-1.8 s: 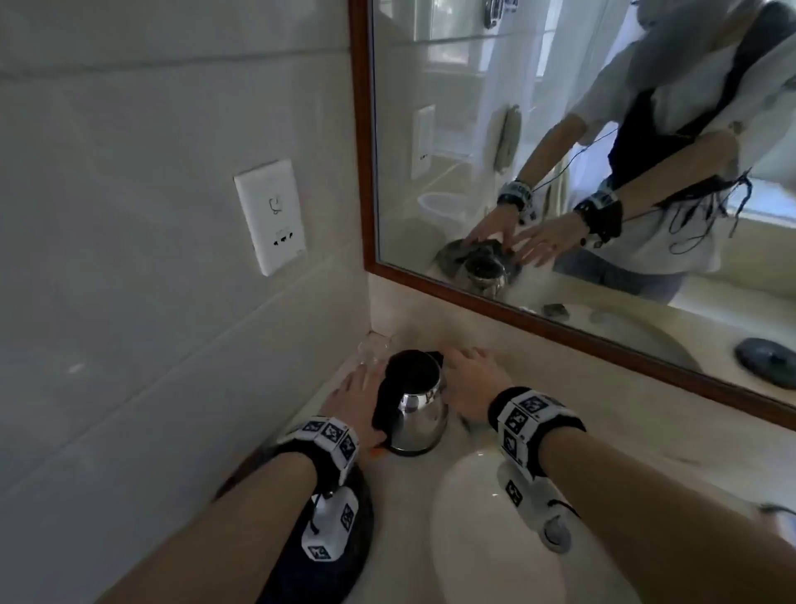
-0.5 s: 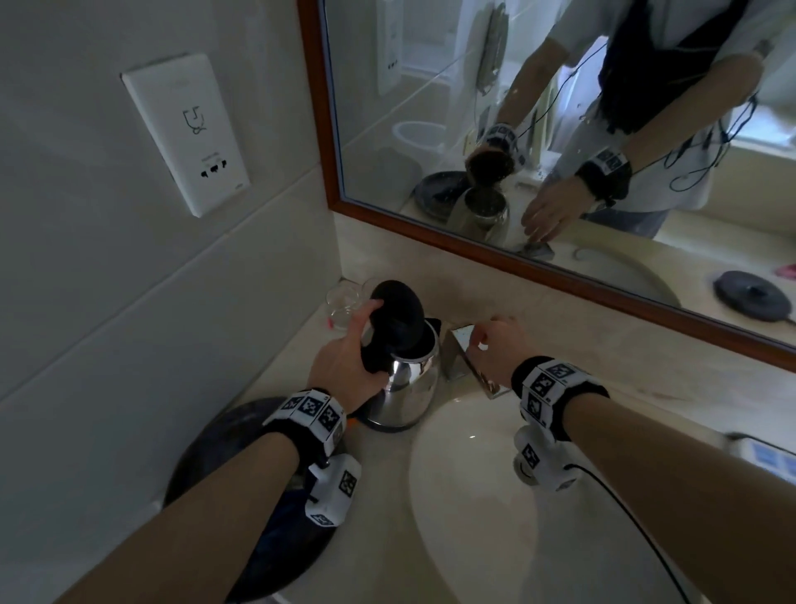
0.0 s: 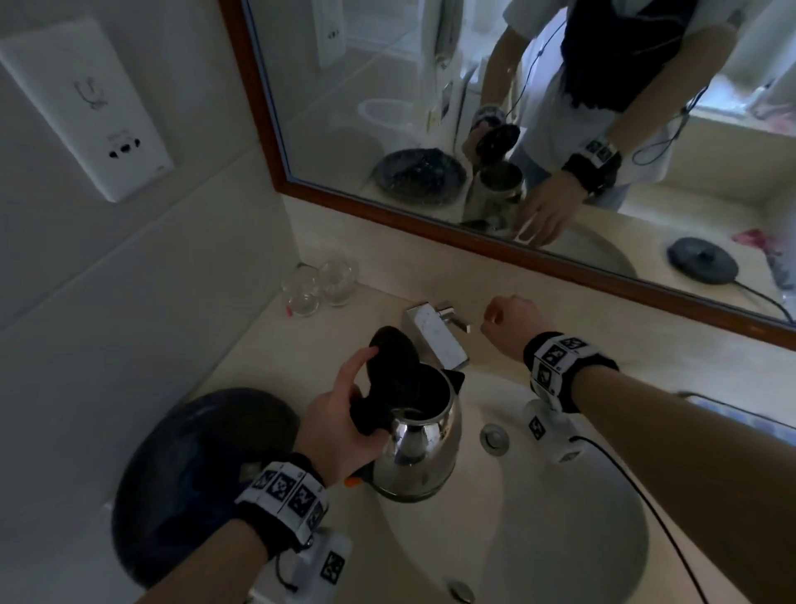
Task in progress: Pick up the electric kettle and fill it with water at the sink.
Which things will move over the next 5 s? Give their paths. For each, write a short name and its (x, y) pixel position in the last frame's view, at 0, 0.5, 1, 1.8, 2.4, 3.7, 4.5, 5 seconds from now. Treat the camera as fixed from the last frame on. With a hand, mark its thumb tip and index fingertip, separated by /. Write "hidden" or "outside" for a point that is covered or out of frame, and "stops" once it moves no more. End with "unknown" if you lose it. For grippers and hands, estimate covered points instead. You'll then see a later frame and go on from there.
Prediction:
stainless steel electric kettle: (414, 431) (447, 441) (450, 424) (450, 412) (449, 405) stops
left hand: (388, 424)/(378, 348) (419, 435)/(414, 368) (424, 422)/(418, 356) (426, 410)/(414, 345) (427, 403)/(410, 339) stops
right hand: (483, 322)/(487, 321) (462, 329)/(471, 340) (467, 325)/(473, 331) stops

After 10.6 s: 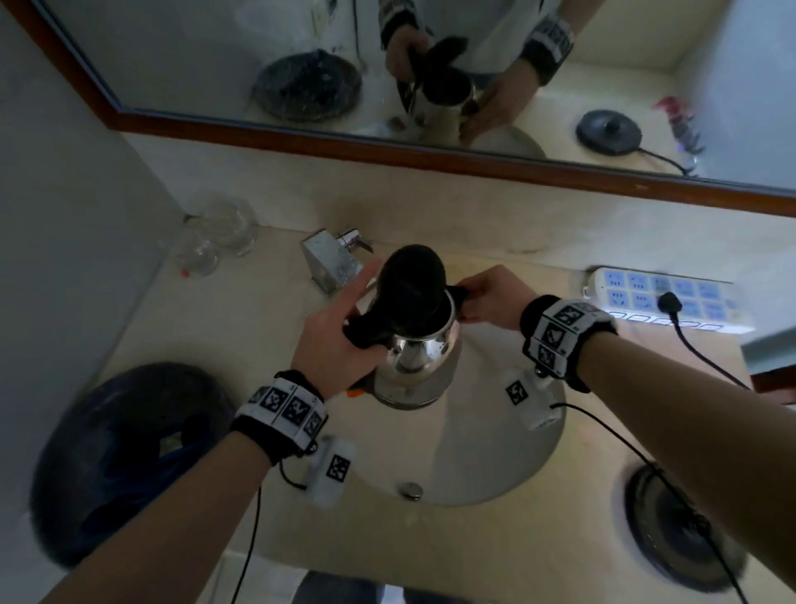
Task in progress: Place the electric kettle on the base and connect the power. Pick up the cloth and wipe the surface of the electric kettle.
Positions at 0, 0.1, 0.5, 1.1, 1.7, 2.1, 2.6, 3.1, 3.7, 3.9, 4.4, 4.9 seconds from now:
stainless steel electric kettle: (415, 346) (420, 342) (432, 347) (642, 400) outside outside outside outside outside outside hidden hidden
dark blue cloth: (143, 467) (143, 467) (143, 467) (143, 467) (143, 467) (143, 467) (143, 467) (143, 467) (143, 467) (143, 467) (143, 467) (110, 493)
left hand: (381, 341)/(378, 262) (384, 340)/(401, 284) (395, 343)/(401, 291) (581, 338)/(612, 281) (789, 526)/outside outside (767, 567)/outside (769, 584)/outside (772, 405)/(747, 371) (627, 327)/(605, 296) (32, 420)/(29, 373) (57, 489)/(67, 449)
right hand: (460, 311)/(448, 307) (470, 309)/(454, 301) (487, 308)/(469, 297) (739, 358)/(722, 327) outside outside outside outside outside outside (161, 394)/(149, 353) (95, 542)/(100, 459)

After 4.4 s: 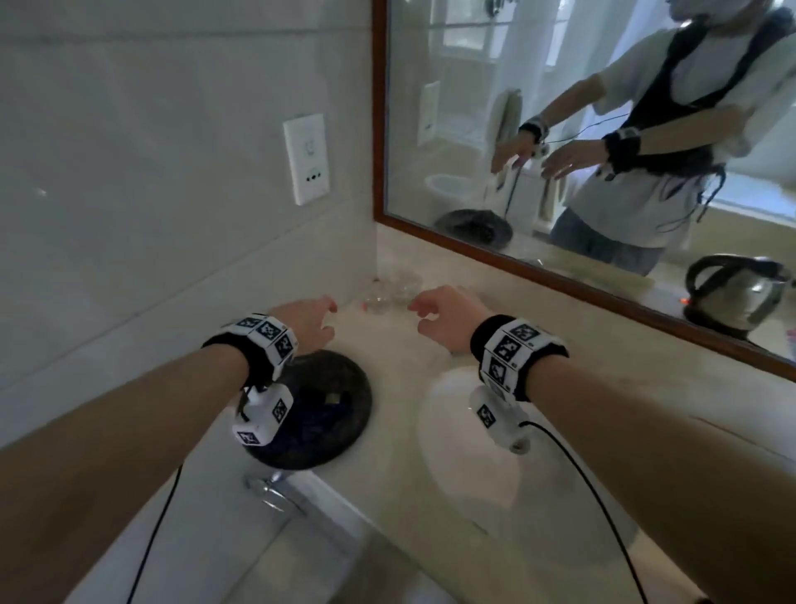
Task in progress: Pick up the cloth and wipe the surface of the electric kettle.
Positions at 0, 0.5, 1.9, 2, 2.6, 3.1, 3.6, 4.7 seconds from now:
dark blue cloth: (317, 408) (283, 406) outside outside outside outside outside outside
left hand: (333, 326)/(332, 308) (273, 390)/(281, 373) outside outside outside outside outside outside
right hand: (416, 325)/(409, 310) (280, 429)/(293, 387) outside outside outside outside outside outside

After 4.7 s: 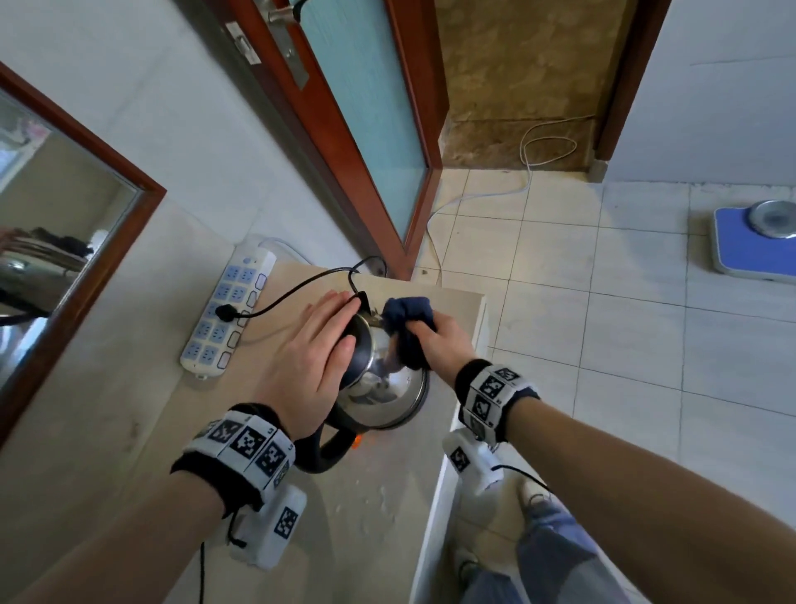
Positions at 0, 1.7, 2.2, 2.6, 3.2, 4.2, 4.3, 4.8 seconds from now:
stainless steel electric kettle: (376, 370) (354, 288) (357, 302) (364, 318) (359, 318) (354, 312) (354, 322) (358, 332)
dark blue cloth: (408, 324) (280, 317) (343, 277) (357, 275) (330, 289) (372, 295) (379, 297) (383, 288)
left hand: (345, 335)/(356, 299) (339, 309)/(350, 281) (302, 316)/(292, 317) (282, 363)/(302, 385) (278, 306)/(279, 333) (279, 304)/(274, 333) (276, 320)/(273, 341) (294, 378)/(285, 372)
right hand: (406, 317)/(402, 318) (306, 307)/(316, 322) (340, 271)/(338, 282) (356, 268)/(348, 274) (336, 279)/(332, 291) (368, 288)/(363, 301) (376, 288)/(367, 295) (384, 278)/(375, 285)

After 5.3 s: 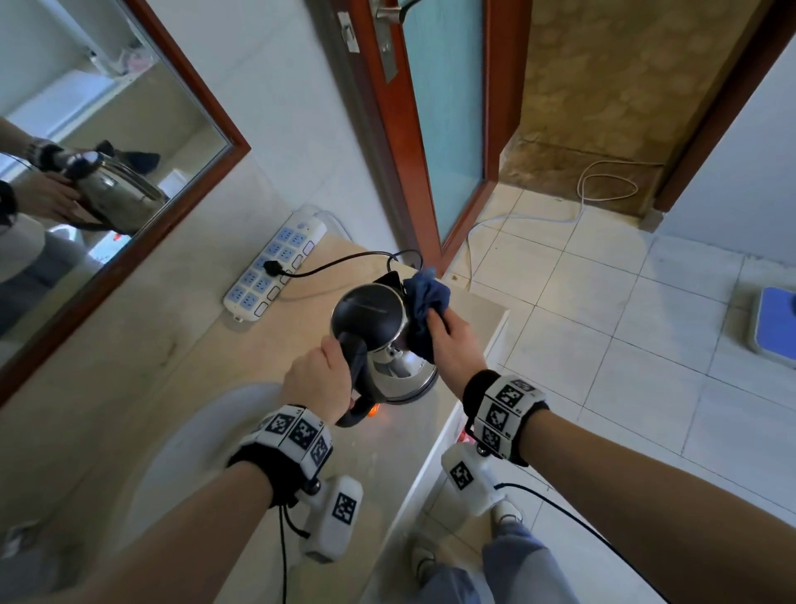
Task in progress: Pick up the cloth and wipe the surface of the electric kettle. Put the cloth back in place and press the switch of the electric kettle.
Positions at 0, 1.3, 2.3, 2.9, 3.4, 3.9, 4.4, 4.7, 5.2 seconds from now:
stainless steel electric kettle: (384, 344) hidden hidden (361, 351) stops
dark blue cloth: (424, 305) outside outside hidden hidden hidden hidden hidden hidden
left hand: (330, 346)/(326, 350) outside outside outside (307, 364)/(304, 341) (308, 352)/(303, 353) (310, 344)/(305, 344) stops
right hand: (431, 311)/(420, 316) outside outside outside (331, 427)/(352, 417) (388, 457)/(362, 415) (396, 445)/(363, 408) (394, 457)/(362, 406) (393, 445)/(365, 409)

